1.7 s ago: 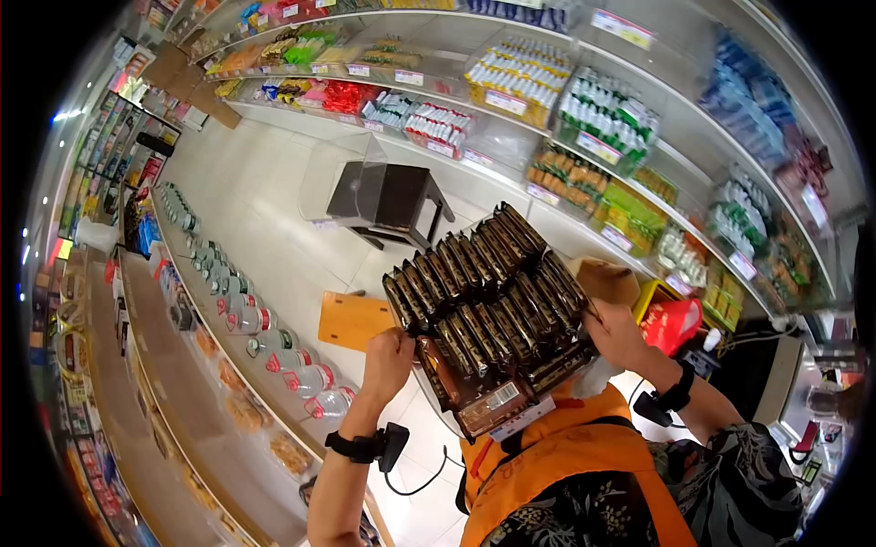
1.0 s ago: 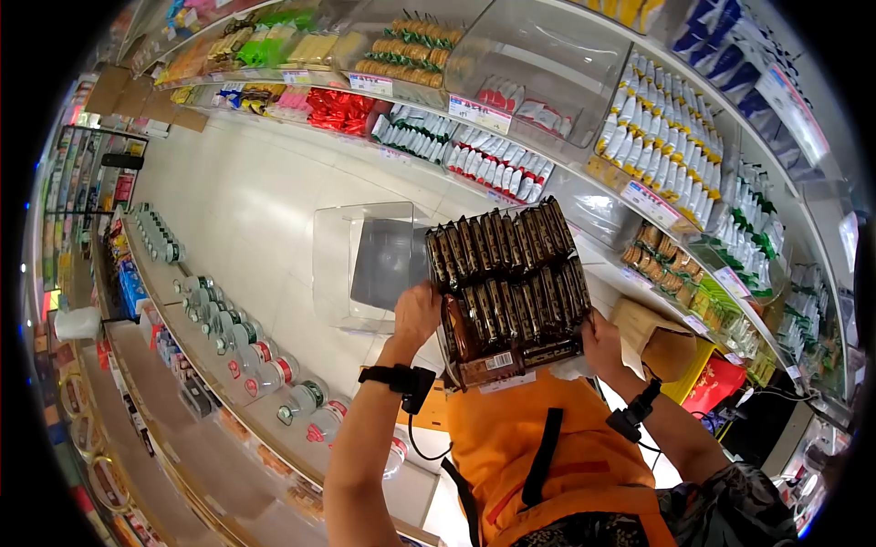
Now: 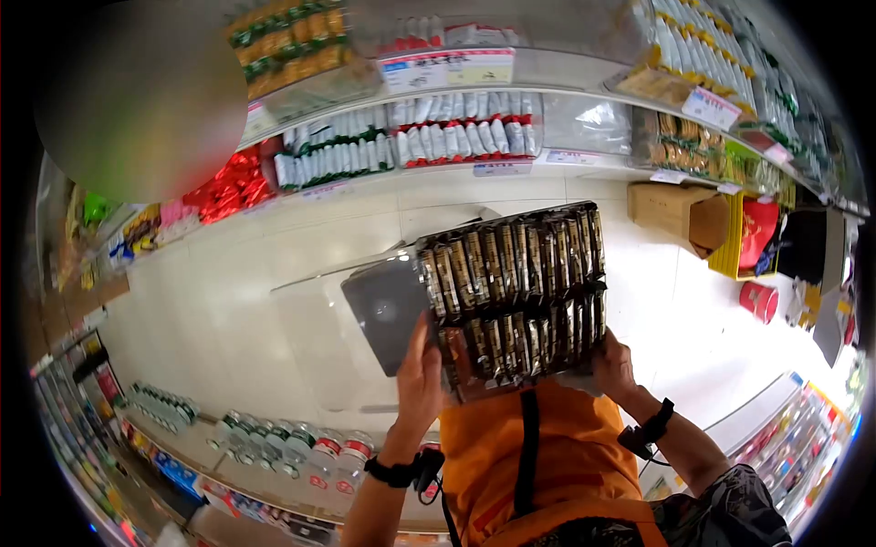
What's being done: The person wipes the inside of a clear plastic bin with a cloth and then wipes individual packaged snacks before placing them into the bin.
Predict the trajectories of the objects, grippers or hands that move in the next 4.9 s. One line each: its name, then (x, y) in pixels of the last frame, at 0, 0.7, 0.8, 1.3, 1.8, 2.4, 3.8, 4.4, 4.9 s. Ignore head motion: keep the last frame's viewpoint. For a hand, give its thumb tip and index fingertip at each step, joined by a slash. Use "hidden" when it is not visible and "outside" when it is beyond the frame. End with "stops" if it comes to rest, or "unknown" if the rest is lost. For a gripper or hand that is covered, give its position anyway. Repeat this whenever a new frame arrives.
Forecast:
clear bin of brown snack packs: (513, 301) (505, 290) (504, 289) (525, 320) (524, 317) (533, 329) stops
gray cloth: (586, 383) (591, 380) (591, 380) (595, 378) (597, 376) (602, 379) (571, 442) (560, 447) (545, 453)
brown snack pack: (554, 318) (554, 318) (554, 318) (554, 318) (554, 318) (520, 413) (544, 424) (525, 445) (534, 436)
left hand: (435, 348)/(422, 320) (434, 359)/(420, 331) (429, 347)/(411, 318) (454, 370)/(449, 351) (452, 366)/(438, 347) (500, 419)/(508, 411) (515, 435)/(541, 425) (502, 449)/(533, 428) (517, 447)/(537, 421)
right hand: (591, 354)/(593, 324) (585, 356)/(584, 335) (587, 355)/(584, 332) (599, 355)/(600, 347) (600, 351)/(601, 339) (589, 362)/(601, 338) (529, 460)/(521, 466) (560, 440)/(556, 427) (541, 448)/(540, 433)

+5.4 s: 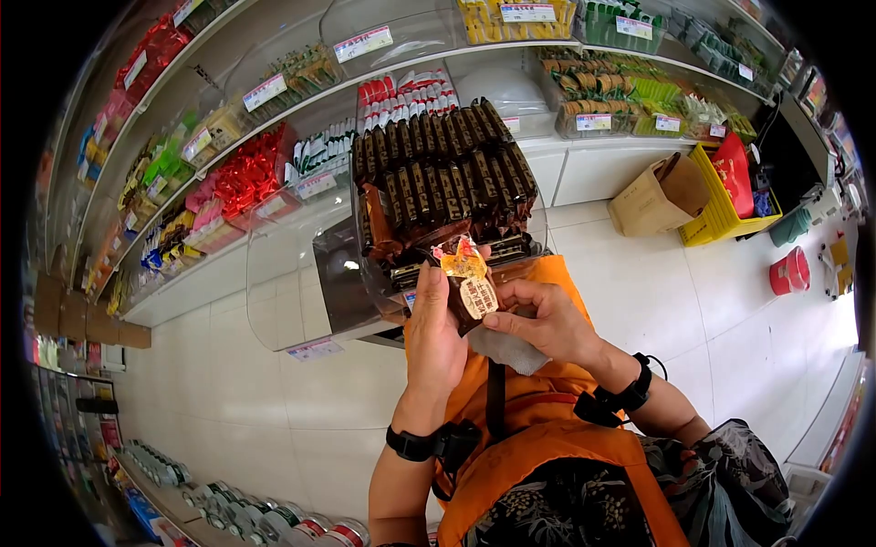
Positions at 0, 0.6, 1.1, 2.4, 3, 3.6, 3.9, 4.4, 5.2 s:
gray cloth: (509, 350) (507, 347) (507, 344) (472, 268) (447, 288) (450, 299) (487, 316) (466, 312) (440, 308)
brown snack pack: (467, 279) (466, 273) (466, 271) (297, 273) (352, 216) (346, 231) (344, 237) (339, 249) (305, 261)
left hand: (433, 269)/(459, 243) (433, 264)/(457, 237) (433, 262)/(456, 235) (275, 266)/(298, 243) (353, 211)/(348, 211) (373, 213)/(374, 220) (367, 225)/(365, 226) (338, 252)/(342, 243) (282, 255)/(277, 238)
right hand: (490, 320)/(486, 308) (488, 313)/(483, 302) (489, 308)/(483, 298) (417, 313)/(385, 290) (388, 335)/(379, 328) (428, 355)/(398, 337) (491, 304)/(476, 277) (416, 331)/(381, 318) (392, 336)/(388, 330)

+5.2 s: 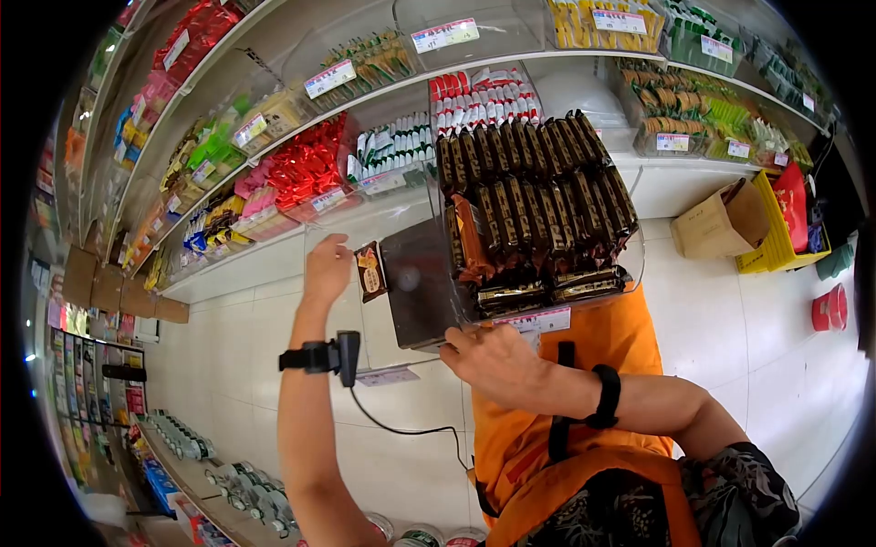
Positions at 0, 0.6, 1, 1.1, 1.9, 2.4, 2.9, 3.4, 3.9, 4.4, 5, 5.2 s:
gray cloth: (528, 339) (527, 343) (498, 395) (561, 361) (647, 274) (611, 341) (618, 400) (622, 390) (666, 367) (662, 331) (603, 297) (619, 316)
brown snack pack: hidden hidden (642, 198) (642, 198) (663, 207) (561, 313) (590, 305) (590, 320) (594, 388) (589, 404) (564, 395) (577, 367)
left hand: (349, 260)/(343, 240) (383, 309)/(381, 291) (417, 281)/(417, 279) (420, 286)/(419, 282) (582, 283)/(586, 269) (515, 282)/(564, 269) (568, 313)/(557, 263) (527, 306)/(565, 296) (590, 347)/(612, 341) (565, 341)/(594, 330) (546, 332)/(565, 319) (540, 320)/(576, 311)
right hand: (474, 364)/(471, 358) (468, 364)/(464, 356) (503, 377)/(495, 352) (570, 328)/(571, 301) (659, 271)/(664, 261) (634, 367)/(624, 352) (599, 352)/(605, 305) (622, 341)/(601, 324) (648, 353)/(639, 332) (578, 349)/(573, 332) (568, 359)/(555, 343) (616, 286)/(605, 273)

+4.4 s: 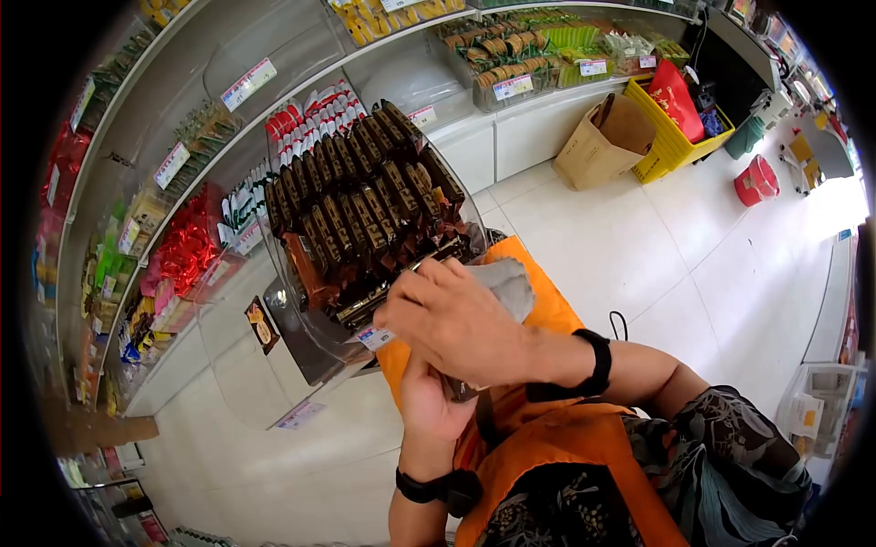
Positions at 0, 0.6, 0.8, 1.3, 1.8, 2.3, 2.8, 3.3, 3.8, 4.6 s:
gray cloth: (504, 287) (414, 280) (437, 292) (438, 368) (485, 324) (530, 294) (555, 209) (571, 201) (531, 336) (482, 312)
brown snack pack: (458, 387) (429, 385) (412, 358) (383, 340) (222, 327) (252, 320) stops
brown snack pack: hidden hidden hidden hidden hidden hidden (442, 153) (458, 154) (488, 398) (440, 358)
left hand: (413, 332)/(441, 311) (389, 331)/(409, 311) (361, 326)/(399, 303) (330, 328)/(341, 314) (216, 313)/(223, 306) (254, 313)/(246, 321) (212, 290)/(204, 280) (352, 270)/(357, 250) (457, 342)/(516, 361) (410, 326)/(427, 306)
right hand: (412, 339)/(395, 327) (407, 353)/(375, 345) (419, 265)/(405, 255) (391, 295)/(367, 310) (472, 241)/(460, 274) (517, 224)/(501, 244) (453, 217)/(454, 191) (485, 199)/(481, 190) (509, 312)/(493, 306) (418, 220)/(387, 258)

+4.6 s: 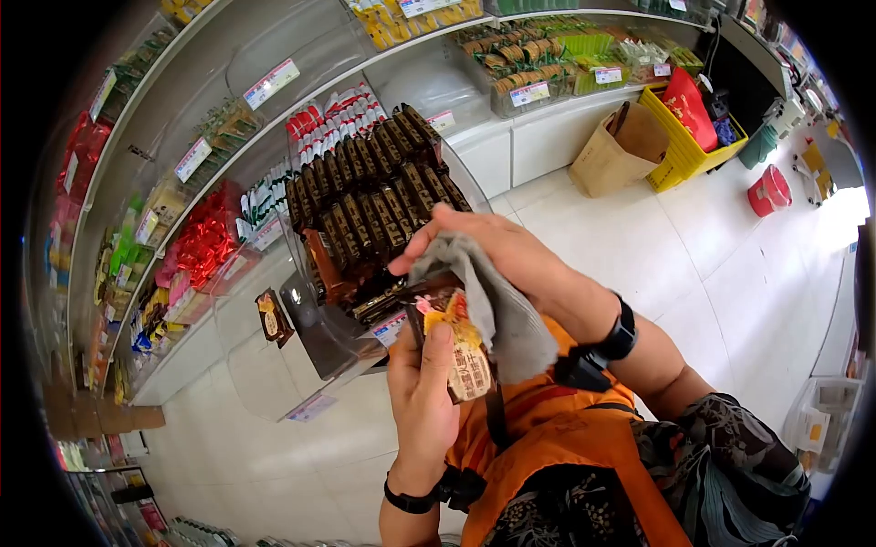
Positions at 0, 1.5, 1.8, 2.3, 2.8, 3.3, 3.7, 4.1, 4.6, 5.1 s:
gray cloth: (495, 308) (514, 258) (486, 274) (496, 239) (556, 337) (455, 268) (437, 303) (470, 286) (456, 374) (513, 284)
brown snack pack: (454, 345) (275, 314) (273, 308) (262, 316) stops
brown snack pack: hidden hidden (449, 183) (470, 180) (458, 314) (435, 353) (409, 283) (448, 347) (333, 337) (257, 316)
left hand: (426, 318)/(443, 301) (291, 331)/(256, 289) (288, 333)/(274, 290) (263, 298)/(250, 278) (314, 270)/(375, 248) (393, 309)/(426, 288) (384, 320)/(425, 292) (414, 322)/(443, 304) (289, 323)/(311, 309) (248, 309)/(237, 298)
right hand: (437, 219)/(406, 254) (507, 218)/(486, 212) (469, 237)/(459, 205) (496, 197)/(496, 184) (533, 289)/(513, 262) (456, 332)/(442, 311) (445, 388)/(414, 383) (442, 238)/(414, 245) (437, 321)/(419, 337) (500, 228)/(481, 247)

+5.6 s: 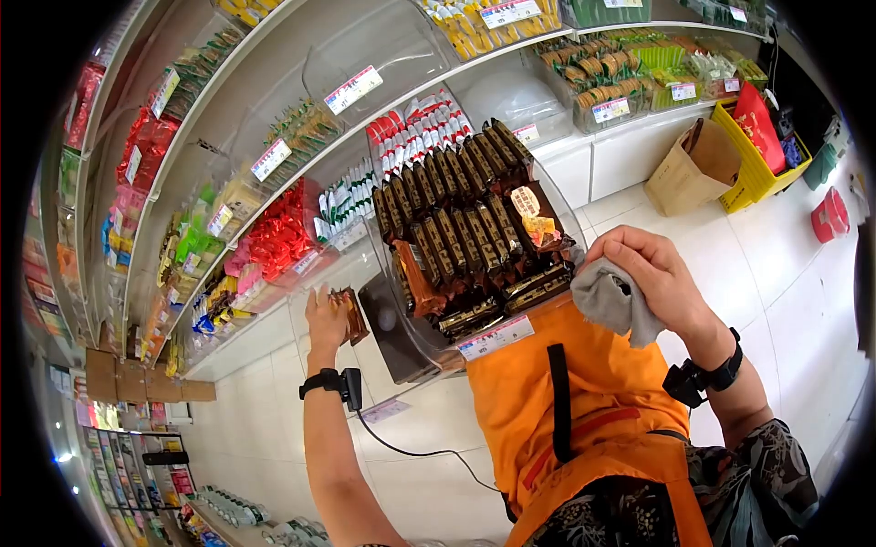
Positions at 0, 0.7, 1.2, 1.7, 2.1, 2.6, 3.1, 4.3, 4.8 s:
gray cloth: (615, 301) (624, 249) (625, 272) (625, 318) (527, 362) (547, 387) (539, 344) (506, 379) hidden
brown snack pack: (357, 315) (357, 315) (357, 315) (357, 315) (357, 315) (357, 315) (357, 315) (367, 297) (382, 276)
brown snack pack: (350, 317) (350, 317) (350, 317) (350, 317) (350, 317) (350, 317) (350, 317) hidden (377, 278)
brown snack pack: (342, 319) (342, 319) (342, 319) (342, 319) (342, 319) (342, 319) (342, 319) hidden (374, 279)
brown snack pack: (342, 312) (334, 322) (334, 322) (334, 322) (334, 322) (334, 322) (334, 322) hidden (363, 282)
brown snack pack: (534, 219) (528, 210) (550, 247) (542, 413) (522, 391) (495, 362) (307, 315) (360, 300) (355, 286)
left hand: (341, 304)/(327, 284) (340, 307)/(345, 290) (415, 351)/(429, 322) (523, 388)/(560, 368) (472, 358)/(518, 319) (482, 358)/(468, 331) (290, 290)/(297, 289) (359, 279)/(336, 291) (394, 279)/(353, 278)
right hand: (609, 245)/(590, 260) (559, 260)/(551, 225) (616, 277)/(596, 267) (614, 336)/(592, 315) (507, 387)/(491, 368) (524, 333)/(495, 329) (534, 295)/(528, 312) (463, 396)/(431, 369) (453, 392)/(439, 377)

